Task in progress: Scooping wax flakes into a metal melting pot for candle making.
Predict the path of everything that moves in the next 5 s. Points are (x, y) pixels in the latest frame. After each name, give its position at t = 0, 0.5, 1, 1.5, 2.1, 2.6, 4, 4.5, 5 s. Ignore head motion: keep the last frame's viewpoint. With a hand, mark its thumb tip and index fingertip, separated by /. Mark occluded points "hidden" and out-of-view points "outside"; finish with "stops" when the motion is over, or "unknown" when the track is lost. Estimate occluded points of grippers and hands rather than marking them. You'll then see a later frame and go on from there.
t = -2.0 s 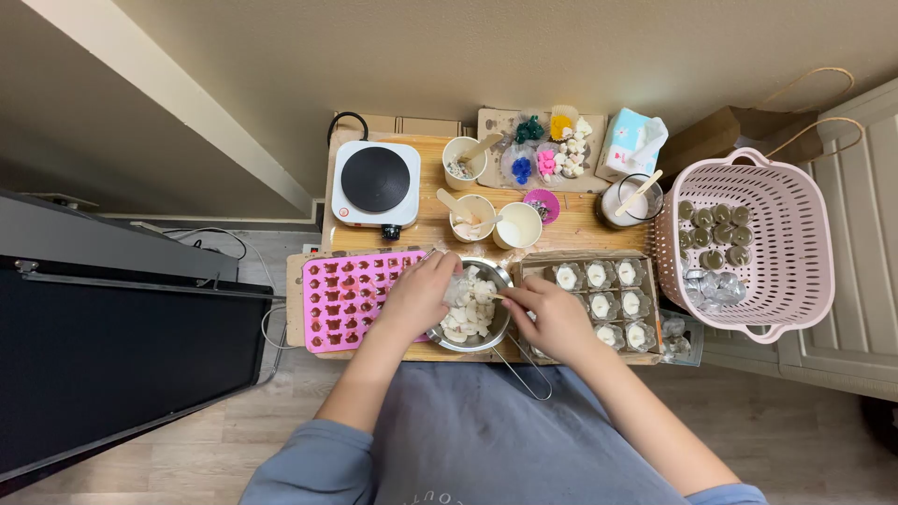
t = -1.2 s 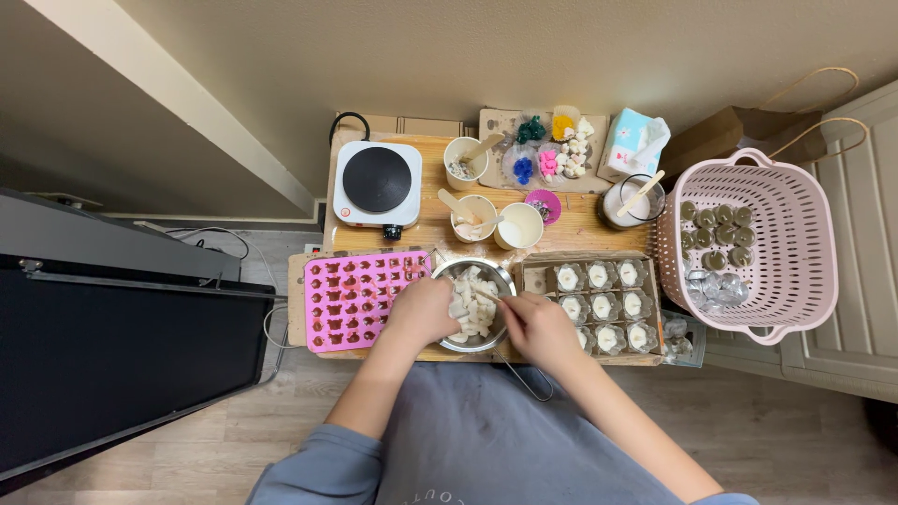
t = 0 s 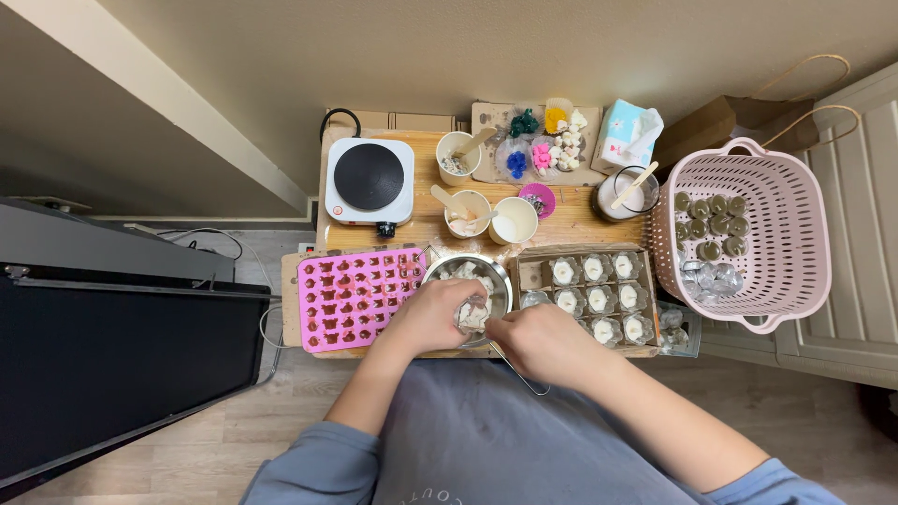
small clear faceted glass candle cup: (471, 316) (474, 312) (479, 320) (477, 317) (467, 303) (469, 302) (478, 312) (461, 305) (466, 298)
flat wooden craft stick: (485, 324) (489, 321) hidden hidden (477, 307) (490, 297) hidden (480, 303) (499, 296)
left hand: (471, 324)/(482, 297) (481, 327)/(485, 293) (485, 344)/(483, 312) (487, 338)/(484, 305) (482, 324)/(469, 294) (477, 318)/(479, 284) (476, 324)/(480, 298) (458, 316)/(446, 279) (459, 321)/(448, 301)
right hand: (505, 345)/(503, 339) (518, 336)/(507, 322) (515, 350)/(514, 339) (506, 345)/(508, 336) (494, 328)/(488, 317) (512, 310)/(509, 296) (484, 343)/(484, 333) (482, 308)/(490, 313) (513, 305)/(513, 307)

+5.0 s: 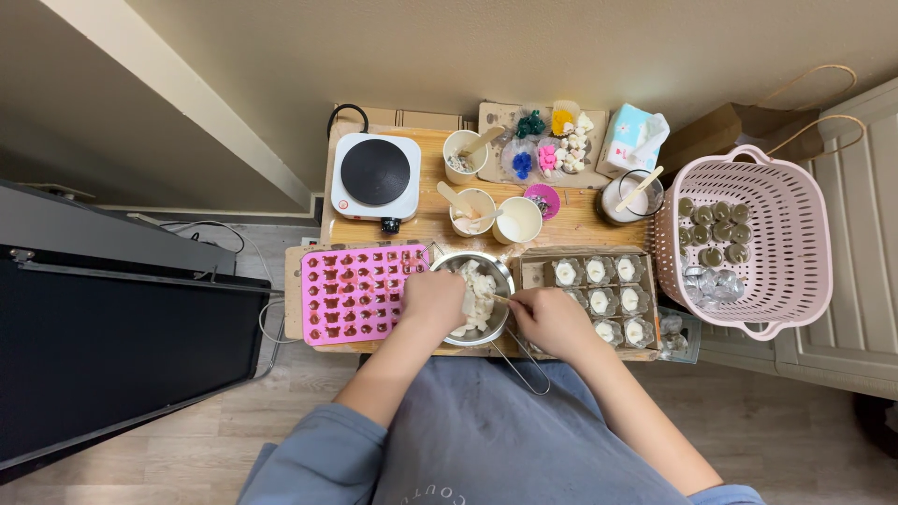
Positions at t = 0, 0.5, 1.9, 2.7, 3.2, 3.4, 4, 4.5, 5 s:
small clear faceted glass candle cup: (466, 299) (458, 286) (465, 288) (475, 298) (481, 307) (479, 298) (483, 315) (480, 313) (459, 296)
flat wooden craft stick: (500, 297) (498, 295) (487, 284) (488, 287) (488, 300) (488, 292) hidden hidden (472, 302)
left hand: (458, 321)/(448, 301) (460, 308)/(458, 267) (478, 303)/(473, 269) (488, 321)/(489, 286) (495, 325)/(496, 294) (493, 320)/(491, 289) (490, 339)/(505, 297) (492, 324)/(497, 290) (449, 316)/(460, 283)
right hand: (513, 306)/(513, 309) (516, 306)/(517, 296) (495, 295)/(503, 295) (509, 309)/(511, 298) (507, 320)/(515, 309) (517, 332)/(510, 305) (508, 324)/(520, 311) (518, 324)/(527, 309) (485, 306)/(478, 299)

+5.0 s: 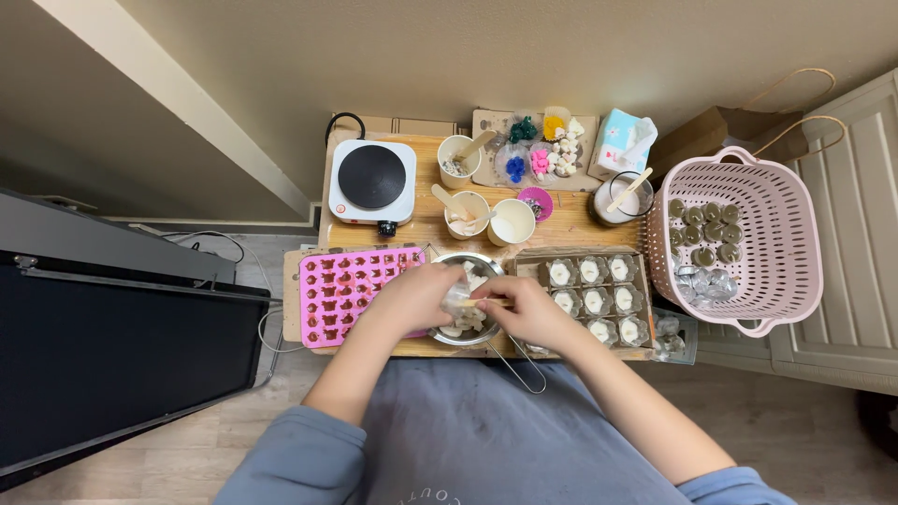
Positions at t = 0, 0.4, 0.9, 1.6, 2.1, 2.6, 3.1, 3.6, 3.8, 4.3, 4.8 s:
flat wooden craft stick: (470, 303) (480, 296) (486, 297) (498, 292) (476, 304) (480, 302) (478, 305) (481, 290) (477, 307) (488, 304) (478, 315)
left hand: (448, 318)/(458, 284) (432, 301)/(439, 290) (435, 314)/(437, 293) (458, 310)/(452, 272) (485, 311)/(486, 281) (486, 308)/(486, 278) (482, 304)/(484, 273) (472, 301)/(478, 272) (470, 304)/(480, 274) (467, 302)/(478, 274) (461, 309)/(480, 278)
right hand: (483, 307)/(475, 300) (488, 297)/(490, 296) (490, 301)/(492, 300) (517, 294)/(521, 300) (489, 318)/(495, 322) (496, 314)/(493, 310) (496, 316)/(494, 318) (501, 310)/(499, 302) (498, 330)/(491, 314) (501, 314)/(497, 316) (490, 326)/(493, 338)

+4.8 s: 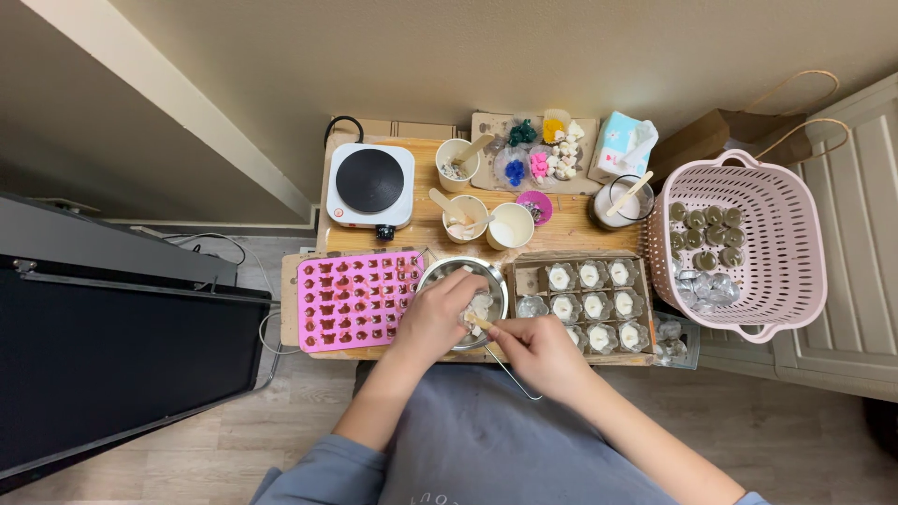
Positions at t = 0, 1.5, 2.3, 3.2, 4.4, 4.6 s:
flat wooden craft stick: (480, 323) (475, 314) (495, 298) (489, 306) (485, 297) (484, 318)
left hand: (463, 316)/(482, 285) (464, 303)/(477, 271) (473, 302)/(473, 272) (481, 308)/(474, 275) (488, 314)/(483, 283) (480, 316)/(483, 284)
right hand: (493, 333)/(496, 345) (487, 328)/(485, 335) (506, 312)/(510, 318) (504, 315)/(498, 313) (508, 322)/(511, 320) (502, 335)/(503, 333)

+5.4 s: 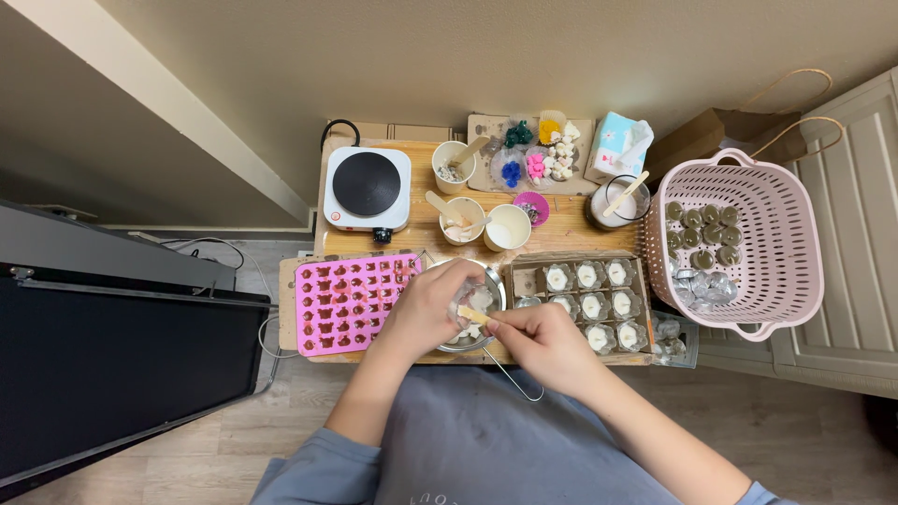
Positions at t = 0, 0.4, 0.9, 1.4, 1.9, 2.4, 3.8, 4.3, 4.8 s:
small clear faceted glass candle cup: (471, 300) (453, 304) (397, 274) (395, 281) (400, 281) (406, 283) (446, 282) (518, 279) (523, 282)
flat wooden craft stick: (474, 316) (482, 310) (471, 295) (443, 306) (455, 300) (448, 291) (496, 298) (565, 294) (586, 306)
left hand: (471, 311)/(478, 275) (466, 307)/(456, 276) (426, 288)/(396, 254) (414, 294)/(391, 265) (419, 293)/(399, 265) (423, 295)/(406, 269) (462, 300)/(444, 265) (523, 299)/(524, 264) (526, 302)/(527, 266)
right hand: (492, 325)/(488, 339) (510, 322)/(498, 335) (498, 316)/(488, 294) (469, 320)/(456, 298) (468, 318)/(459, 305) (476, 320)/(462, 290) (515, 315)/(511, 329) (576, 319)/(567, 333) (592, 327)/(582, 340)

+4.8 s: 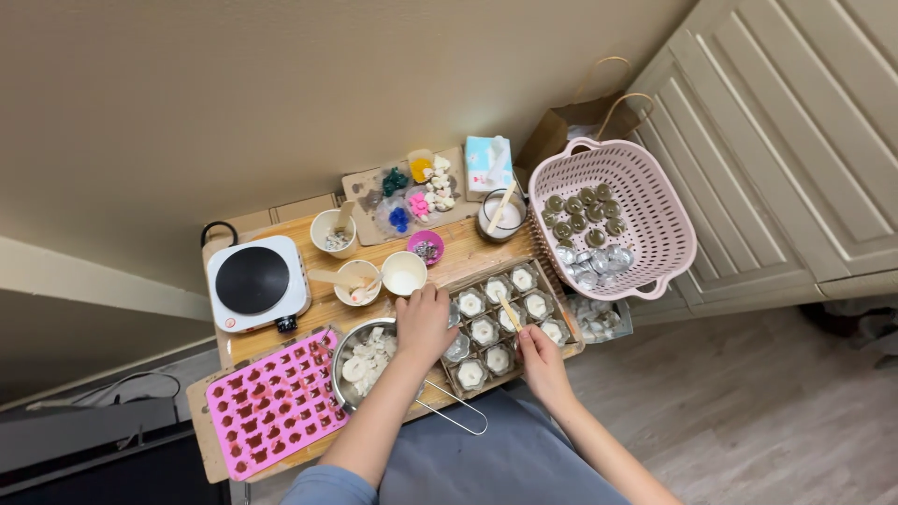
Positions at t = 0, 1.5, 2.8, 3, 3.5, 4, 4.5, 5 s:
small clear faceted glass candle cup: (449, 313) (430, 323) stops
flat wooden craft stick: (511, 314) (434, 308) (398, 377) (397, 376) (389, 374) (386, 365) (385, 372) (383, 372)
small clear faceted glass candle cup: (470, 303) (386, 350) (382, 379) (383, 377) (381, 379) (378, 385) (375, 391) (370, 376)
left hand: (454, 333)/(443, 298) (425, 358)/(395, 324) (392, 380)/(380, 357) (391, 379)/(378, 357) (386, 384)/(374, 357) (384, 398)/(378, 356) (368, 398)/(375, 375) (378, 375)/(363, 353)
right hand: (523, 332)/(518, 348) (458, 327)/(458, 347) (410, 375)/(425, 388) (411, 376)/(425, 389) (400, 373)/(412, 380) (402, 368)/(408, 360) (390, 370)/(408, 367) (387, 369)/(409, 380)

